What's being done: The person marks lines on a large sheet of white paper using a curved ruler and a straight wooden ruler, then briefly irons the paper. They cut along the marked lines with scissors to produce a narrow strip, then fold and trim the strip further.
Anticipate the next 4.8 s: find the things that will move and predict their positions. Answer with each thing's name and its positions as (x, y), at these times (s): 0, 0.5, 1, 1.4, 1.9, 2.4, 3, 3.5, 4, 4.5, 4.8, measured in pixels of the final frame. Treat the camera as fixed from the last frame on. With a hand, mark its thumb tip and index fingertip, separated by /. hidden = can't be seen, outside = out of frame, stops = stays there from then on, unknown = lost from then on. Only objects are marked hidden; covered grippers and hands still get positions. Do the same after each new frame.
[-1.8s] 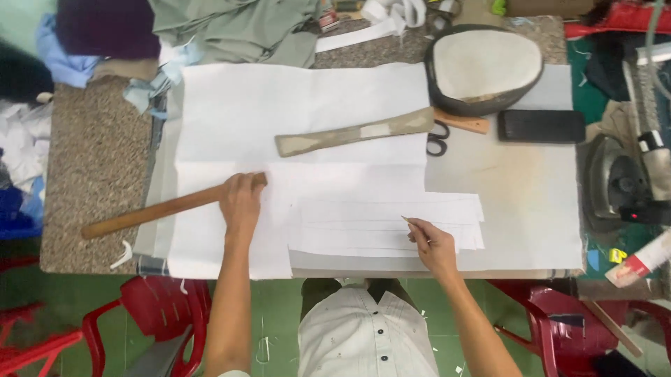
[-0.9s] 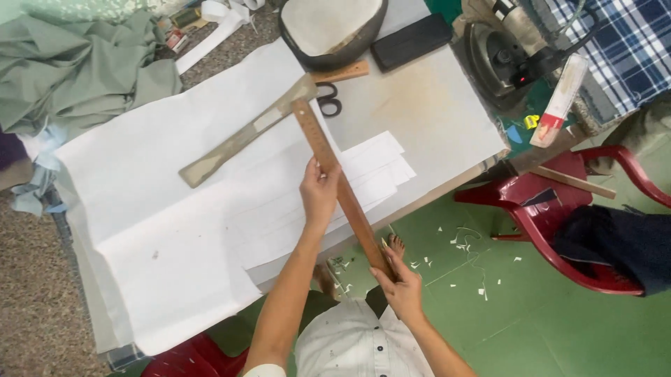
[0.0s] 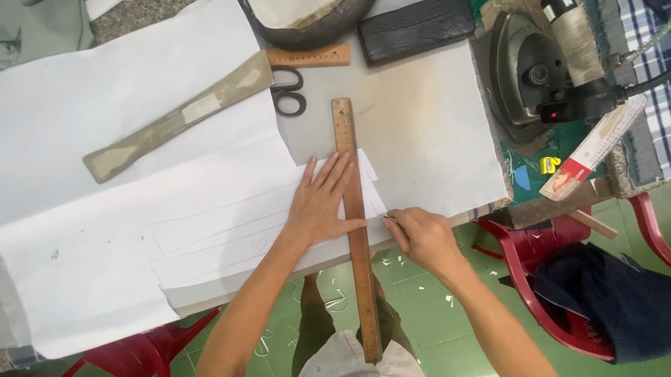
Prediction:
long straight wooden ruler: (356, 230) (356, 223) (356, 221) (356, 219) (353, 226) (348, 255) (350, 249) (349, 249) (350, 255) (192, 284) (158, 315)
short yellow pencil: (387, 216) (377, 188) (373, 186) (369, 171) (400, 205) (385, 233) (366, 225) (363, 222) (380, 278) (249, 347) (217, 312)
left hand: (370, 225)/(355, 164) (369, 222)/(355, 162) (368, 220)/(354, 161) (369, 220)/(354, 162) (367, 225)/(353, 164) (362, 255)/(346, 195) (361, 252)/(347, 193) (361, 251)/(348, 193) (363, 254)/(343, 191) (200, 293)/(148, 246) (169, 305)/(130, 259)
right hand: (386, 219)/(387, 215) (374, 188)/(372, 186) (370, 186)/(369, 185) (364, 172)/(365, 171) (402, 207)/(398, 202) (385, 232)/(383, 231) (363, 226)/(362, 223) (359, 223)/(359, 221) (387, 295)/(380, 288) (253, 351)/(252, 342) (217, 314)/(219, 313)

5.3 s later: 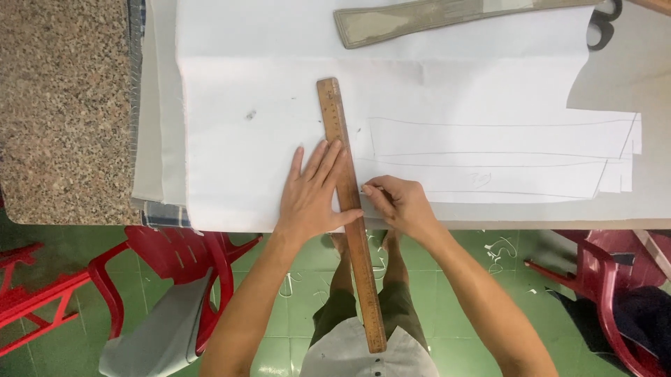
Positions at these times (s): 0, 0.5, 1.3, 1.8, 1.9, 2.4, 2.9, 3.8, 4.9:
long straight wooden ruler: (352, 215) (353, 215) (373, 216) (372, 217) (372, 219) (392, 193) (590, 20) (583, 53) (583, 53)
short yellow pencil: (370, 188) (353, 141) (389, 150) (369, 106) (370, 139) (482, 238) outside outside outside
steam iron: outside outside outside outside outside outside outside outside (320, 131)
left hand: (365, 213)/(347, 149) (365, 211)/(346, 151) (388, 212)/(369, 148) (386, 210)/(369, 150) (388, 210)/(368, 150) (399, 192)/(349, 152) (541, 173)/(519, 131) (625, 183)/(633, 144) (320, 191)/(279, 170)
right hand: (368, 189)/(368, 190) (352, 142)/(353, 141) (388, 145)/(389, 148) (369, 105)/(371, 105) (370, 141)/(374, 139) (472, 264)/(480, 246) (668, 112)/outside outside (266, 135)/(295, 119)

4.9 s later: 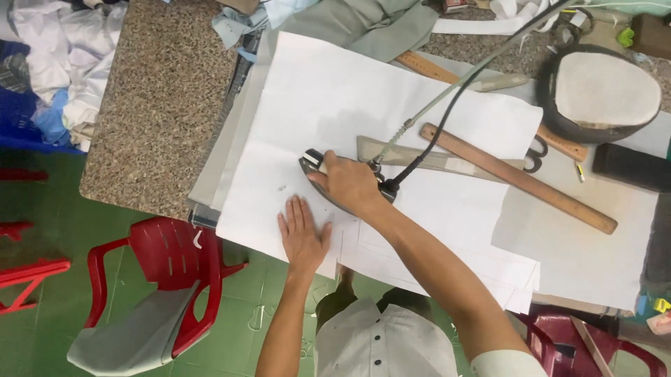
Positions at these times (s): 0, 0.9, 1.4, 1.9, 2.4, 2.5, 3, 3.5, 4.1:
long straight wooden ruler: (519, 179) (519, 179) (519, 179) (519, 179) (519, 179) (519, 179) (519, 179) (517, 159) (466, 159)
steam iron: (346, 180) (411, 195) (266, 143) (393, 229) (576, 286) (623, 291) outside stops
left hand: (330, 223)/(303, 201) (325, 202)/(297, 186) (315, 209)/(278, 192) (327, 209)/(299, 186) (431, 213)/(421, 182) (432, 200)/(421, 169) (492, 238)/(480, 209) (531, 254)/(516, 225) (477, 248)/(454, 224)
right hand: (313, 175)/(331, 169) (392, 188)/(408, 181) (223, 135)/(248, 127) (367, 226)/(388, 228) (585, 269)/(592, 275) (644, 272)/(649, 279) outside (574, 215)/(590, 188) (545, 158)/(539, 140)

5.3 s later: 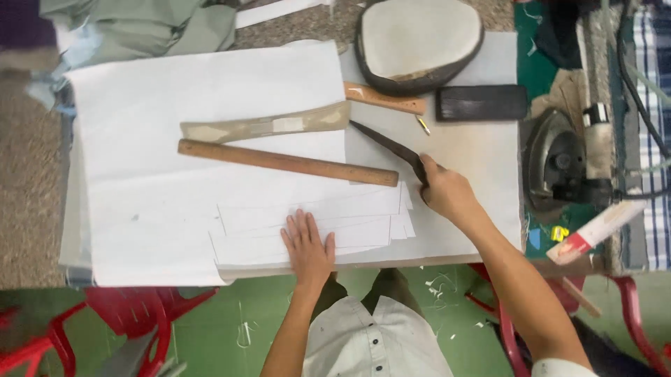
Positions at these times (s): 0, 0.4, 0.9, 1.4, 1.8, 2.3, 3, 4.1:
large black scissors: (401, 152) (409, 302) (389, 301) (387, 294) (386, 294) (387, 294) (389, 291) (344, 315)
left hand: (332, 234)/(310, 214) (365, 197)/(357, 166) (376, 222)/(385, 201) (375, 222)/(384, 201) (375, 222)/(384, 201) (375, 222)/(384, 201) (375, 222)/(383, 201) (224, 242)/(217, 220)
right hand: (427, 190)/(423, 157) (404, 339)/(399, 324) (382, 326)/(375, 322) (378, 315)/(374, 312) (377, 317)/(374, 315) (376, 316)/(374, 317) (379, 313)/(376, 315) (329, 361)/(338, 344)

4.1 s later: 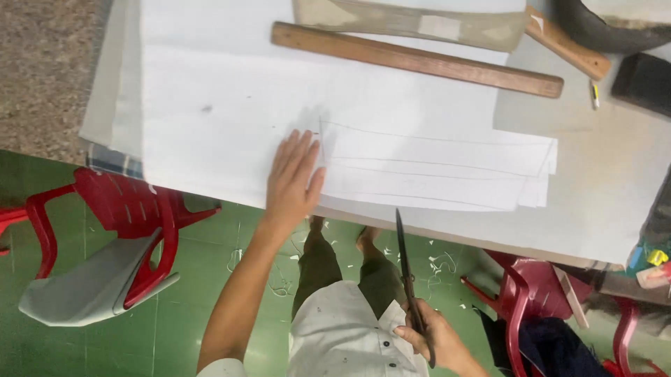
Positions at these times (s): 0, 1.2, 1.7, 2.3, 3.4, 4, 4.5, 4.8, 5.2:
large black scissors: (409, 283) (315, 230) (315, 231) (320, 237) (592, 225) (565, 204) (555, 208) (570, 207) (565, 205)
left hand: (325, 170)/(319, 139) (278, 145)/(272, 115) (277, 144)/(271, 115) (281, 148)/(274, 116) (462, 203)/(433, 180) (471, 199)/(436, 191) (471, 198)/(437, 190) (475, 199)/(437, 192) (476, 201)/(438, 193)
right hand: (396, 329)/(402, 312) (299, 264)/(307, 260) (299, 263)/(307, 263) (308, 272)/(313, 275) (629, 261)/(617, 254) (612, 225)/(587, 225) (593, 236)/(576, 222) (609, 231)/(597, 230) (608, 221)/(595, 228)

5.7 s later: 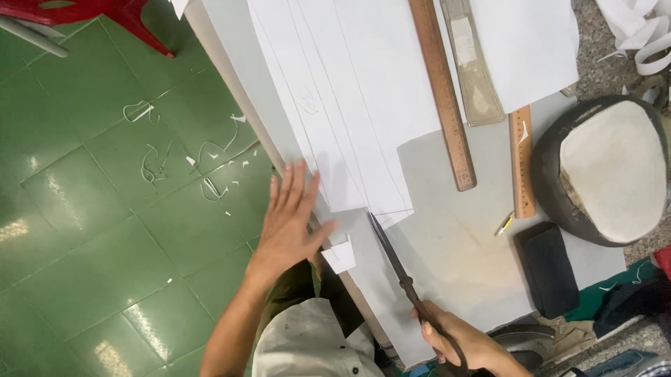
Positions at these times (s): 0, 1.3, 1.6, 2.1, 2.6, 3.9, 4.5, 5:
large black scissors: (408, 286) (393, 253) (395, 254) (382, 233) (375, 224) (363, 192) (351, 162) (348, 156)
left hand: (334, 220)/(317, 172) (335, 180)/(321, 147) (335, 179)/(320, 148) (332, 177)/(318, 147) (334, 179)/(320, 148) (305, 96)/(293, 63) stops
right hand: (422, 322)/(410, 320) (395, 287)/(398, 286) (398, 286)/(400, 288) (384, 267)/(387, 268) (375, 255)/(380, 260) (355, 220)/(362, 221) (340, 187)/(352, 200) (339, 180)/(349, 197)

